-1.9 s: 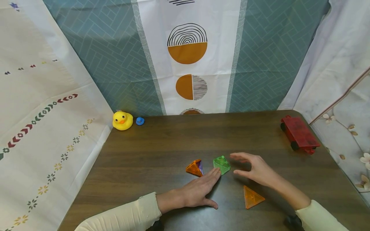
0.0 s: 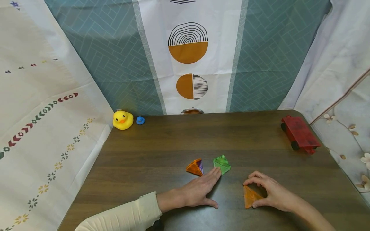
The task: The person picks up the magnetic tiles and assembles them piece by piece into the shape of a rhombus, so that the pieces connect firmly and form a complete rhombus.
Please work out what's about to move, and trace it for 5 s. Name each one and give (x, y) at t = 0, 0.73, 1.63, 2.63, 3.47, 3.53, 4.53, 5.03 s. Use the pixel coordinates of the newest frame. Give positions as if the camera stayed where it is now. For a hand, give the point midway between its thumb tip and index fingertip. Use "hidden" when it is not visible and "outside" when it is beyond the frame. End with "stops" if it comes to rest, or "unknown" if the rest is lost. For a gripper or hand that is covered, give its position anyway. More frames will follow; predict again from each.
orange triangular magnetic tile: (251, 196) (252, 194) (251, 194) (234, 178) (225, 174) stops
right hand: (246, 196) (248, 193) (247, 188) (236, 177) (226, 176) (225, 176) (224, 170) (220, 166)

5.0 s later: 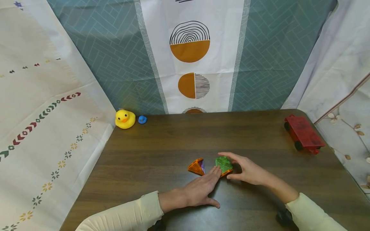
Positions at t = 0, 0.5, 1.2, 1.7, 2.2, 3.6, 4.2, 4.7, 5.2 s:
orange triangular magnetic tile: (227, 173) (227, 171) (224, 171) (224, 171) (224, 171) (221, 171) stops
green magnetic tile piece: (223, 164) (223, 164) (222, 165) (221, 164) (220, 166) (217, 166) stops
orange and purple magnetic tile pyramid: (197, 167) (197, 167) (197, 167) (197, 167) (197, 167) (202, 168) (206, 169) stops

